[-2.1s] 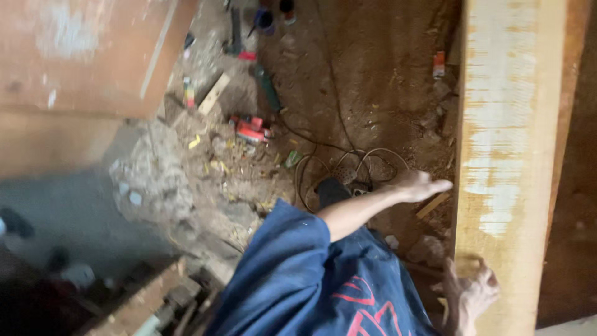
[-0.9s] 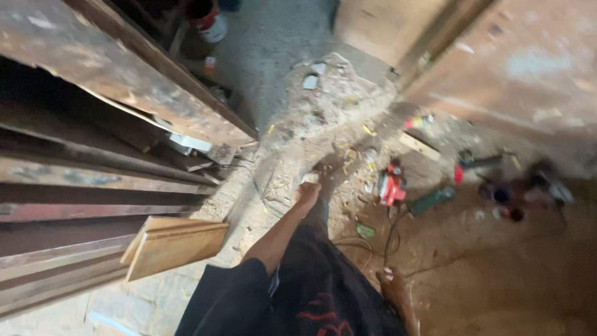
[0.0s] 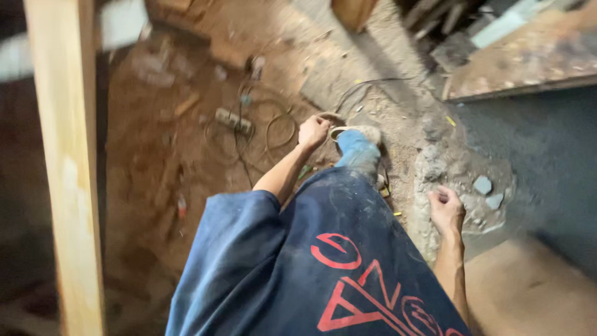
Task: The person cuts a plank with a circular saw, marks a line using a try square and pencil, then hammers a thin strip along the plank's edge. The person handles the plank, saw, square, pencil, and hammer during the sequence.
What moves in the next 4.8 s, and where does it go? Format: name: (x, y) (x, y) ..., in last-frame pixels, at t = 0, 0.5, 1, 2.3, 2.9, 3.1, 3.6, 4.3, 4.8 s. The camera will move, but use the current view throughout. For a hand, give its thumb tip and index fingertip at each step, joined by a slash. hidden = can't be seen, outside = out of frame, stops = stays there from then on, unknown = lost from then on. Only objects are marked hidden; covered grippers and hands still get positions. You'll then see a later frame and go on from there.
claw hammer: hidden hidden (194, 17) (194, 17) (194, 17) (194, 17) (206, 22) (198, 11) (173, 106)
left hand: (326, 125)/(323, 129) (324, 122)/(326, 126) (301, 98)/(304, 102) (224, 14)/(226, 18) (207, 16)/(210, 20) (206, 18)/(208, 22) (207, 27)/(212, 35) (171, 15)/(172, 30) (227, 118)/(231, 130)
right hand: (429, 194)/(438, 189) (426, 179)/(432, 174) (350, 135)/(355, 133) (233, 13)/(236, 14) (228, 40)/(227, 39) (227, 36)/(228, 39) (198, 20)/(195, 21) (205, 11)/(211, 8) (166, 105)/(164, 105)

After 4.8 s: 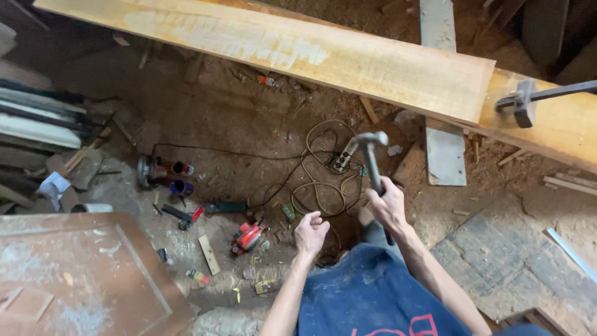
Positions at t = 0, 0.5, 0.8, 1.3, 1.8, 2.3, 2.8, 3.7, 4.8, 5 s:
long pale wooden plank: (247, 39) (247, 39) (247, 39) (255, 8) (264, 4) (269, 5) outside outside outside outside
claw hammer: (375, 177) (348, 123) (348, 118) (365, 118) (400, 82) (403, 80) (426, 67) (483, 98) (426, 76) (397, 60)
left hand: (326, 223)/(317, 213) (298, 141)/(298, 127) (296, 91)/(316, 73) (302, 43)/(329, 43) (323, 23)/(330, 18) (325, 21)/(329, 15) (372, 29)/(373, 16) (368, 26)/(361, 5) (370, 27)/(367, 8) (346, 16)/(341, 0)
right hand: (369, 188)/(375, 181) (337, 129)/(345, 123) (336, 121)/(344, 122) (351, 96)/(358, 101) (369, 55)/(376, 56) (391, 48)/(397, 57) (419, 34)/(416, 47) (480, 64)/(481, 75) (404, 46)/(405, 58) (376, 32)/(379, 45)

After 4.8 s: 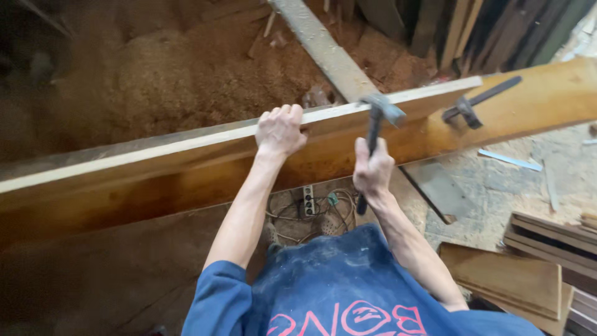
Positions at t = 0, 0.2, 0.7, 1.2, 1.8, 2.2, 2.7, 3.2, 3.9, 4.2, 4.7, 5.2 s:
long pale wooden plank: (201, 154) (173, 159) (108, 168) (95, 170) (80, 169) (81, 172) (105, 163) (97, 166) (83, 172) (79, 175) (54, 175) (33, 179)
claw hammer: (372, 142) (336, 143) (259, 154) (233, 154) (187, 169) (185, 161) (166, 171) (128, 179) (99, 179) (62, 195) (22, 196) outside
left hand: (305, 131)/(294, 119) (274, 132)/(264, 123) (202, 148)/(176, 140) (187, 146)/(164, 138) (175, 153)/(154, 142) (128, 156)/(118, 151) (107, 161)/(83, 157) (104, 160)/(81, 151) (69, 178)/(36, 169) (19, 183)/outside (6, 188)/outside outside
right hand: (359, 140)/(363, 147) (329, 142)/(335, 149) (253, 155)/(263, 160) (215, 163)/(229, 166) (180, 172)/(195, 176) (169, 173)/(183, 177) (154, 173)/(170, 178) (115, 180)/(130, 186) (79, 191)/(98, 197) (44, 203)/(65, 206) (6, 203)/(29, 209) outside

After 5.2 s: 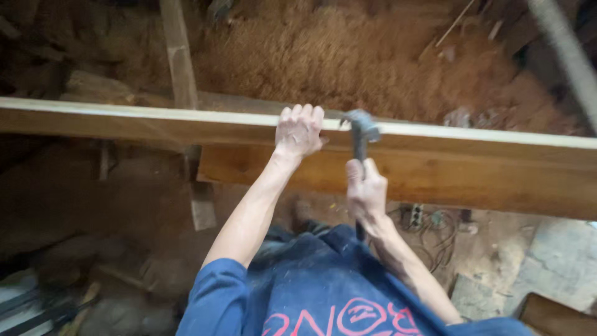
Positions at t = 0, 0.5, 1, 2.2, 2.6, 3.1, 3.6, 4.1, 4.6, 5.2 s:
long pale wooden plank: (382, 142) (362, 142) (361, 146) (309, 140) (296, 132) (238, 107) (195, 98) (174, 95) (190, 87) (196, 97)
claw hammer: (359, 157) (333, 152) (288, 159) (210, 153) (174, 147) (116, 125) (80, 128) (64, 117) (20, 111) (68, 125)
left hand: (324, 139)/(316, 122) (252, 133)/(241, 119) (235, 125)/(232, 118) (158, 118)/(157, 114) (148, 117)/(145, 111) (84, 99)/(87, 101) (57, 92)/(57, 90) (44, 91)/(45, 87) (55, 99)/(60, 97) (30, 115)/(1, 87)
right hand: (353, 163)/(355, 174) (312, 163)/(312, 171) (284, 156)/(287, 169) (189, 157)/(201, 166) (164, 150)/(176, 158) (94, 127)/(111, 134) (73, 122)/(89, 141) (45, 123)/(63, 145) outside/(33, 144) (44, 132)/(72, 150)

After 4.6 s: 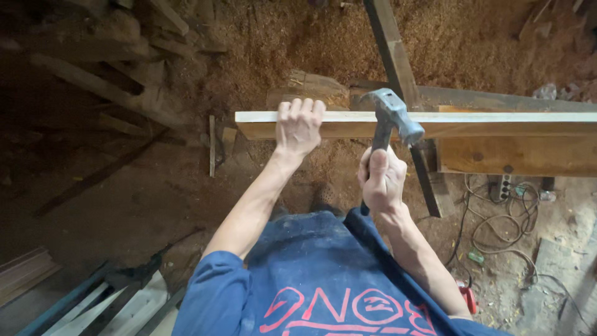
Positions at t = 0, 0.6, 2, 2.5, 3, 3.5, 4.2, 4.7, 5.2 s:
long pale wooden plank: (532, 127) (545, 138) (521, 144) (523, 138) (569, 138) outside outside outside outside
claw hammer: (381, 143) (377, 148) (320, 154) (329, 130) (400, 142) (488, 159) (591, 182) outside outside
left hand: (307, 112)/(312, 111) (282, 126)/(280, 104) (278, 124)/(267, 90) (283, 122)/(264, 85) (291, 110)/(303, 103) (404, 118)/(413, 114) (497, 150)/(508, 141) (511, 147)/(523, 141) (550, 138)/(561, 133)
right hand: (380, 156)/(365, 167) (367, 156)/(361, 167) (325, 147)/(326, 163) (323, 144)/(319, 162) (402, 146)/(385, 154) (495, 160)/(474, 167) outside/(572, 189) outside outside

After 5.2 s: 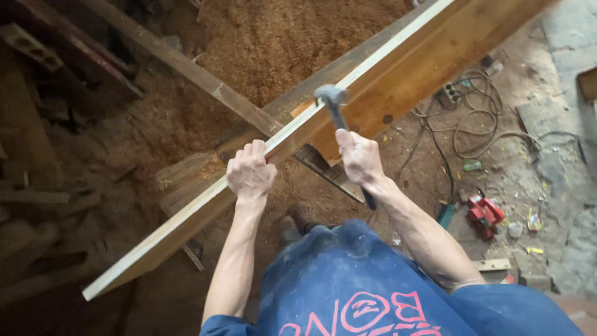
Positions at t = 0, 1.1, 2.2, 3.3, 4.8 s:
long pale wooden plank: (396, 58) outside outside outside outside
claw hammer: (343, 133) (424, 19) outside outside outside
left hand: (261, 161)/(260, 153) (369, 44)/(351, 38) outside outside outside
right hand: (342, 134)/(345, 151) (426, 21)/(425, 42) outside outside outside

